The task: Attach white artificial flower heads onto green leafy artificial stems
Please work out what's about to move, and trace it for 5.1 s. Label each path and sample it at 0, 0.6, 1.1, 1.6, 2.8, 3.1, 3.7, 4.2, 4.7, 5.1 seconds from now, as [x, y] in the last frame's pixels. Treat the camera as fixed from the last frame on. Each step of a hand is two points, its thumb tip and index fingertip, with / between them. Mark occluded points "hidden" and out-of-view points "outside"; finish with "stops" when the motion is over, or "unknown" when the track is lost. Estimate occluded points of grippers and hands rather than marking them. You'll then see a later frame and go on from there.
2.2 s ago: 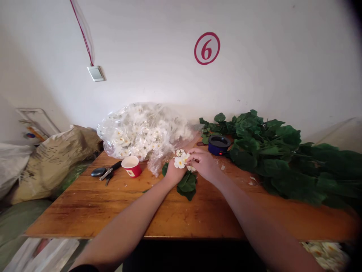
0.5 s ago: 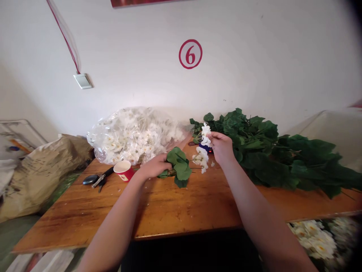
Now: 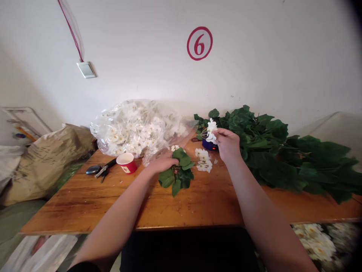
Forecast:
green leafy artificial stem: [179, 172] [181, 174] [180, 173] [179, 172] [183, 178] stops
white artificial flower cluster: [212, 131] [208, 133] [207, 135] [205, 136] [206, 130] [207, 132] [208, 132] [202, 140] [196, 155] [197, 154]
left hand: [178, 163]/[182, 162] [185, 161]/[189, 155] [185, 159]/[184, 156] [183, 160]/[180, 163] [188, 164]/[183, 168] stops
right hand: [212, 132]/[213, 131] [209, 134]/[211, 132] [208, 134]/[210, 135] [207, 135]/[208, 136] [210, 130]/[208, 131] [210, 131]/[209, 132] [211, 132]/[211, 132] [202, 140]/[204, 139] [194, 154]/[197, 154] [196, 153]/[199, 153]

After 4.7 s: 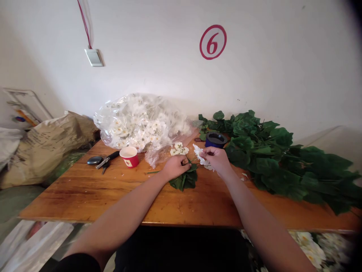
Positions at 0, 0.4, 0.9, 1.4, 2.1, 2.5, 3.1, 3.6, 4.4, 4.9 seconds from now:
white artificial flower cluster: [179, 150] [179, 150] [179, 150] [179, 150] [179, 150] [179, 150] [179, 150] [180, 147] [194, 144] [195, 153]
left hand: [190, 165]/[185, 167] [190, 165]/[185, 167] [190, 165]/[185, 167] [190, 164]/[185, 166] [191, 164]/[189, 166] [191, 165]/[188, 167] [191, 165]/[189, 167] [179, 151]/[178, 145] [185, 145]/[186, 144] [194, 166]/[197, 162]
right hand: [199, 153]/[201, 154] [200, 153]/[203, 153] [201, 151]/[204, 151] [202, 152]/[204, 152] [200, 161]/[201, 153] [198, 161]/[200, 155] [194, 159]/[197, 155] [197, 151]/[199, 147] [201, 158]/[210, 135] [198, 159]/[192, 152]

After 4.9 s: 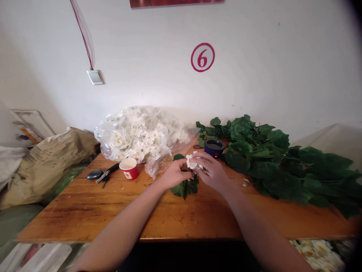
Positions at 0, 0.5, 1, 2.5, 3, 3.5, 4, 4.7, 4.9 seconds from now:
green leafy artificial stem: [185, 185] [185, 185] [185, 185] [185, 185] [188, 177] [192, 178] [189, 184] stops
white artificial flower cluster: [193, 162] [190, 162] [189, 171] [194, 160] [216, 150] stops
left hand: [193, 175]/[195, 171] [193, 167]/[191, 157] [197, 176]/[195, 168] [191, 169]/[191, 166] [180, 176]/[178, 172] [183, 166]/[188, 164] [193, 171]/[191, 174] [194, 175]/[190, 178] [190, 171]/[190, 172]
right hand: [196, 168]/[189, 161] [192, 178]/[198, 145] [185, 181]/[185, 159] [199, 162]/[199, 164] [218, 147]/[217, 149] stops

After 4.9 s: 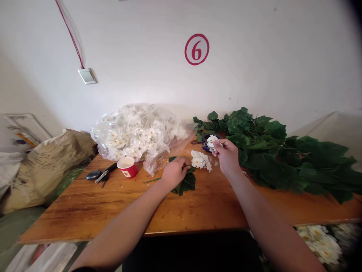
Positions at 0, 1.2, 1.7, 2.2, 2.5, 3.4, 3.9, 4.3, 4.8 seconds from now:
green leafy artificial stem: [185, 181] [181, 180] [174, 182] [174, 181] [174, 182] [174, 180] stops
white artificial flower cluster: [213, 144] [212, 131] [206, 134] [207, 133] [208, 135] [199, 155] stops
right hand: [214, 141]/[215, 144] [214, 132]/[215, 134] [208, 134]/[209, 135] [207, 133]/[209, 135] [206, 132]/[210, 135] [200, 154]/[203, 158] [203, 154]/[206, 156] stops

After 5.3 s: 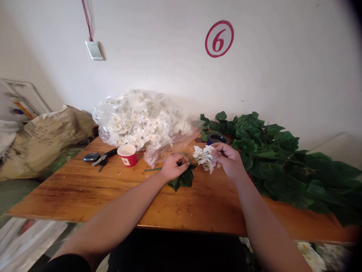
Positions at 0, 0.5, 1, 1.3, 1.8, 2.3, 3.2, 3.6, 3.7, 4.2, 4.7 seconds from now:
left hand: [189, 164]/[188, 166] [189, 163]/[187, 166] [190, 163]/[187, 165] [190, 163]/[187, 165] [190, 162]/[187, 165] [191, 161]/[188, 164] [191, 161]/[188, 164] [193, 161]/[191, 163] [194, 163]/[193, 163] [193, 163]/[191, 167] [194, 159]/[192, 159]
right hand: [212, 152]/[214, 156] [213, 152]/[214, 156] [211, 151]/[214, 155] [212, 151]/[215, 155] [209, 152]/[211, 156] [213, 150]/[214, 151] [210, 151]/[212, 153] [203, 164]/[203, 152] [204, 161]/[203, 156] [201, 160]/[203, 160] [209, 152]/[206, 145]

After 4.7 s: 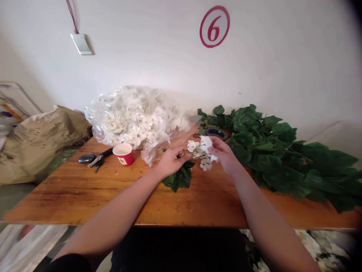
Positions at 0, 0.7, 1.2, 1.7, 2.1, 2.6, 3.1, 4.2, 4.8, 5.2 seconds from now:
green leafy artificial stem: [179, 175] [178, 175] [178, 170] [177, 161] [177, 167] [182, 168] [189, 157] [189, 157] [187, 161] [187, 162]
white artificial flower cluster: [206, 145] [207, 152] [199, 141] [188, 124] [197, 133] [201, 131] [212, 133] [211, 135] [210, 138] [210, 140]
left hand: [192, 155]/[190, 155] [193, 159]/[194, 149] [188, 151]/[186, 153] [182, 141]/[179, 144] [187, 147]/[183, 149] [187, 148]/[185, 147] [195, 162]/[198, 154] [186, 158]/[193, 149] [187, 159]/[190, 151] [187, 155]/[190, 151]
right hand: [207, 148]/[203, 140] [211, 144]/[205, 151] [209, 142]/[198, 145] [199, 151]/[198, 145] [196, 155]/[196, 147] [205, 150]/[204, 155] [209, 143]/[210, 151] [209, 143]/[211, 153] [204, 146]/[206, 155] [205, 146]/[205, 154]

